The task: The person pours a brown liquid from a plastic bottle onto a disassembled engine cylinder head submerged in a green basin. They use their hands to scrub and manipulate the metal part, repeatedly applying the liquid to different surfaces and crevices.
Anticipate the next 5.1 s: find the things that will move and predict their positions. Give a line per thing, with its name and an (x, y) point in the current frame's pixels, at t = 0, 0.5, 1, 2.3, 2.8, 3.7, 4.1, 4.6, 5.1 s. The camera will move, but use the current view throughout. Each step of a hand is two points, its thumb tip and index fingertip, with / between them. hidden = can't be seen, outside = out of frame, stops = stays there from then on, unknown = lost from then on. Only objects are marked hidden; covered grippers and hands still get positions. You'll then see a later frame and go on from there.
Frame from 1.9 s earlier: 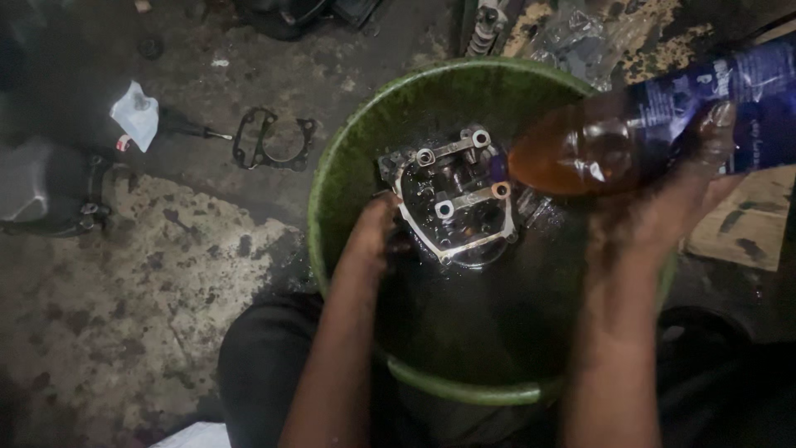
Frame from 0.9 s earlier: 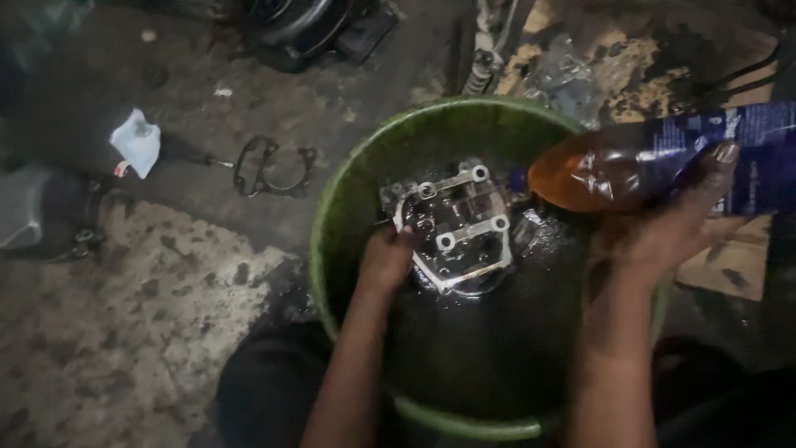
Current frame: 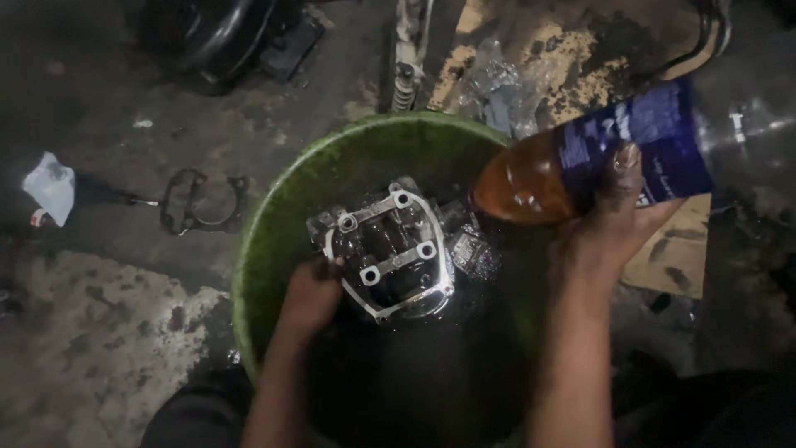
plastic bottle with blue label: (647, 147) (662, 149) (676, 148) (661, 152) (658, 144) (638, 146) (636, 183) (613, 183) (593, 182)
left hand: (339, 258)/(336, 263) (442, 205)/(423, 199) (450, 334)/(445, 307) (397, 345)/(387, 346) (396, 349)/(388, 326) (390, 345)/(383, 339) (339, 280)/(342, 290) (342, 279)/(348, 290) (339, 279)/(350, 291)
right hand: (626, 157)/(686, 147) (634, 158)/(690, 155) (659, 159)/(707, 154) (621, 162)/(684, 149) (622, 153)/(678, 145) (619, 159)/(669, 145) (596, 196)/(646, 178) (578, 200)/(646, 191) (575, 209)/(622, 177)

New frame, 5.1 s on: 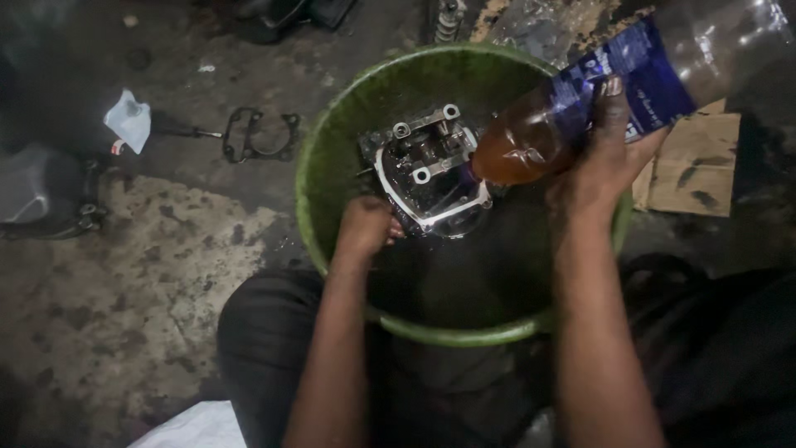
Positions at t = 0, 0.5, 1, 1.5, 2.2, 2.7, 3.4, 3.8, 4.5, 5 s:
plastic bottle with blue label: (634, 80) (628, 87) (582, 87) (536, 81) (538, 101) (533, 101) (453, 12) (444, 19) (467, 25) (470, 21)
metal engine cylinder head: (429, 172) (428, 172) (439, 178) (432, 178) (432, 182) (436, 179) (440, 185) (448, 184) (444, 185) (441, 184)
left hand: (387, 205)/(396, 217) (386, 209)/(396, 219) (390, 207)/(397, 208) (406, 219)/(411, 215) (405, 222)/(412, 213) (406, 221)/(412, 213) (368, 162)/(369, 145) (384, 157)/(386, 149) (369, 151)/(382, 142) (378, 152)/(384, 137)
right hand: (619, 96)/(660, 81) (610, 105)/(646, 82) (537, 116)/(588, 91) (478, 123)/(532, 93) (477, 134)/(534, 102) (473, 139)/(532, 106) (406, 52)/(473, 9) (405, 54)/(462, 24) (429, 51)/(482, 34) (431, 49)/(486, 29)

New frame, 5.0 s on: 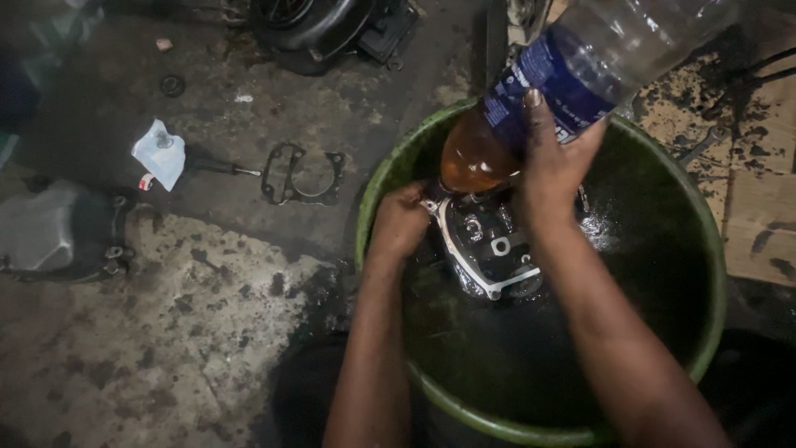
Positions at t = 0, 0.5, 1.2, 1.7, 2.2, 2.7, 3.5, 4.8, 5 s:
plastic bottle with blue label: (575, 72) (593, 68) (595, 72) (608, 69) (598, 70) (589, 74) outside outside outside
metal engine cylinder head: (502, 240) (499, 241) (499, 241) (501, 242) (500, 242) (502, 242) (471, 224) (531, 230) (491, 222)
left hand: (431, 202)/(436, 183) (441, 213)/(436, 187) (439, 211)/(433, 185) (441, 211)/(434, 183) (440, 206)/(432, 184) (432, 202)/(442, 188) (447, 240)/(393, 214) (496, 280)/(477, 203) (460, 253)/(429, 194)
right hand: (531, 102)/(583, 80) (546, 100)/(600, 75) (547, 99)/(614, 78) (572, 90)/(637, 77) (566, 93)/(623, 77) (561, 88)/(593, 75) outside outside outside

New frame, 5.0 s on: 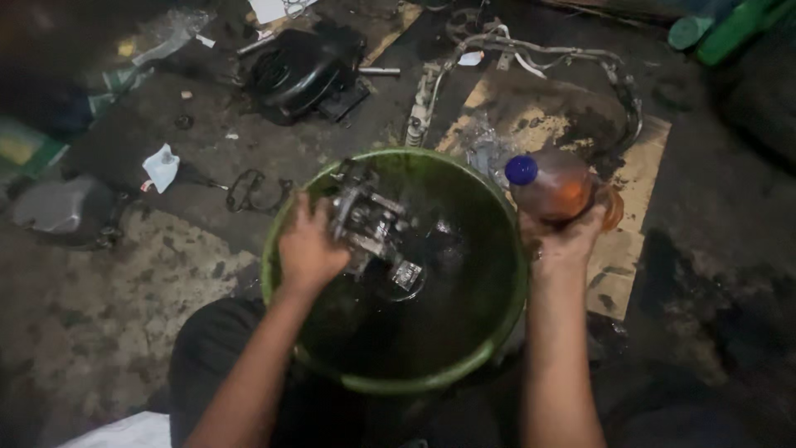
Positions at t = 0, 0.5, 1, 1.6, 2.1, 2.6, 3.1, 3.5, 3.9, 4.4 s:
plastic bottle with blue label: (568, 194) (550, 188) (514, 192) (520, 166) (514, 156) (516, 158) (509, 148) (505, 153) (500, 156) (503, 164)
metal engine cylinder head: (364, 221) (326, 237) (354, 257) stops
left hand: (341, 239)/(322, 196) (301, 249)/(282, 239) (322, 258)/(308, 227) (314, 234)/(321, 226) (310, 223)/(317, 223) (312, 223)/(317, 221) (314, 223)/(319, 220) (315, 223)/(320, 221) (319, 239)/(321, 216) (321, 250)/(324, 219)
right hand: (608, 185)/(571, 164) (582, 181)/(546, 168) (527, 184)/(512, 182) (489, 174)/(541, 178) (492, 164)/(536, 169) (500, 164)/(526, 163) (487, 164)/(521, 159) (483, 165)/(520, 161) (476, 165)/(500, 159) (475, 171)/(527, 173)

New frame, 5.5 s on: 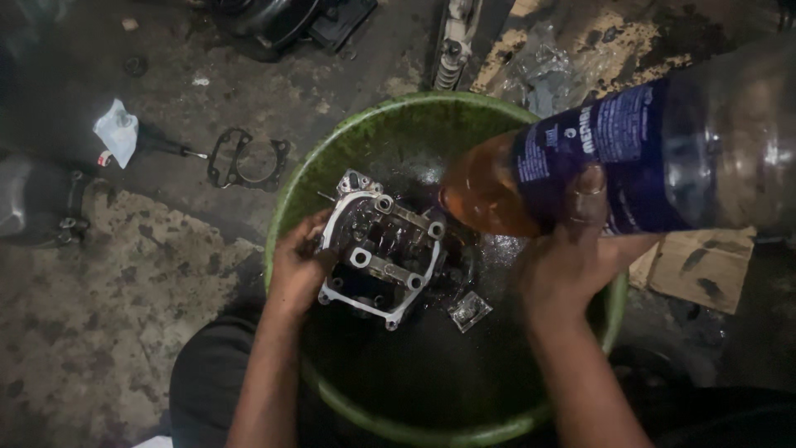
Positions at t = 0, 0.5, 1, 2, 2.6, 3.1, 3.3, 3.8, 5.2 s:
plastic bottle with blue label: (634, 157) (649, 161) (649, 152) (686, 169) (650, 169) (660, 173) (650, 165) (666, 168) (674, 154)
metal engine cylinder head: (381, 255) (384, 253) (386, 252) (406, 234) (405, 236) (405, 234) (404, 233) (406, 235) (414, 239)
left hand: (335, 254)/(336, 211) (342, 248)/(337, 208) (344, 239)/(337, 207) (344, 227)/(339, 234) (345, 224)/(347, 232) (343, 223)/(348, 234) (341, 220)/(348, 230) (342, 220)/(347, 229) (353, 225)/(351, 232)
right hand: (589, 183)/(676, 169) (627, 189)/(704, 164) (625, 178)/(702, 158) (620, 201)/(697, 165) (595, 209)/(685, 170) (610, 209)/(713, 172) (598, 207)/(704, 183) (625, 208)/(727, 169) (633, 205)/(722, 180)

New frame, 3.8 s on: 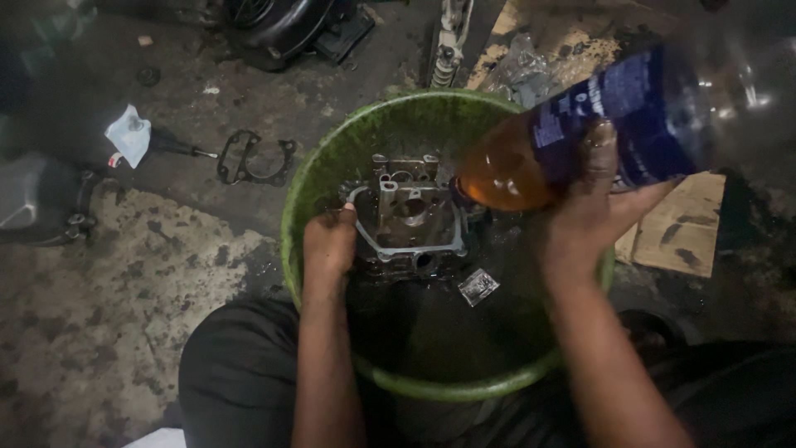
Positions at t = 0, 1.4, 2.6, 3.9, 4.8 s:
plastic bottle with blue label: (634, 119) (639, 110) (633, 109) (645, 109) (667, 112)
metal engine cylinder head: (408, 218) (416, 221) (408, 221) (408, 222) (410, 235)
left hand: (349, 203)/(352, 215) (360, 207)/(356, 217) (352, 213)/(355, 220) (350, 213)/(356, 224) (355, 222)/(356, 224)
right hand: (605, 147)/(681, 123) (611, 141)/(679, 137) (607, 132)/(680, 129) (616, 129)/(697, 123) (634, 131)/(699, 132)

